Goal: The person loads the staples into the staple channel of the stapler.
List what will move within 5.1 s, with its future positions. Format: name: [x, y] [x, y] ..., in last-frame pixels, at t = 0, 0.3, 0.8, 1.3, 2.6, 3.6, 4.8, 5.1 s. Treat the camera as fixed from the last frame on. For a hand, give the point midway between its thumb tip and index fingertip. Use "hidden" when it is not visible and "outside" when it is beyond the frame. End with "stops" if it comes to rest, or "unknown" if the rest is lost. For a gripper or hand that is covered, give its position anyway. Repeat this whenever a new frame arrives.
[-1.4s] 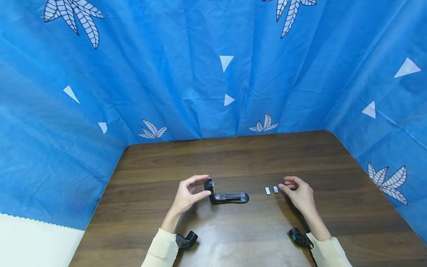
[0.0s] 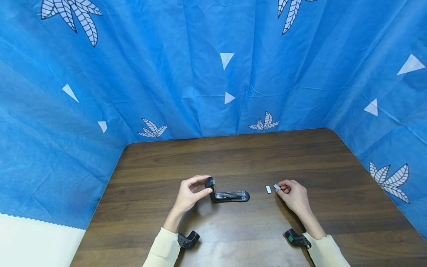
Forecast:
silver staple strip: [277, 187] [276, 187] [277, 185] [264, 182] [225, 193] stops
right hand: [279, 190] [279, 190] [279, 188] [267, 185] [226, 196] [224, 198] [250, 187] [265, 186]

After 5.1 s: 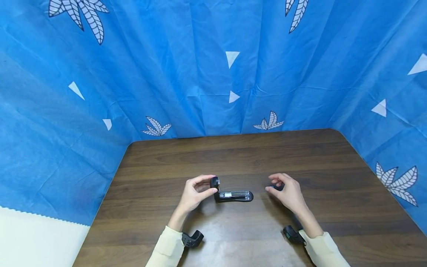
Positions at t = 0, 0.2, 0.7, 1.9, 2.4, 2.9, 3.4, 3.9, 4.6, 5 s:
silver staple strip: [272, 189] [272, 189] [272, 189] [272, 188] [268, 186] [255, 185] [237, 189] [235, 193] stops
right hand: [269, 186] [273, 187] [273, 191] [274, 191] [270, 189] [255, 187] [237, 191] [235, 196] stops

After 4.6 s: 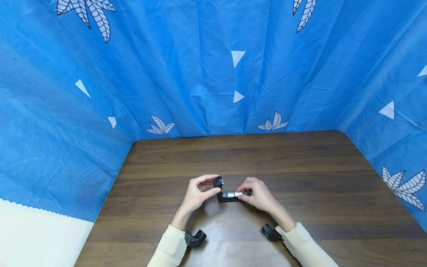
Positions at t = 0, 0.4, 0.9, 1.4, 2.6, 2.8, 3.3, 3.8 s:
right hand: [237, 197] [238, 197] [248, 196] [252, 198] stops

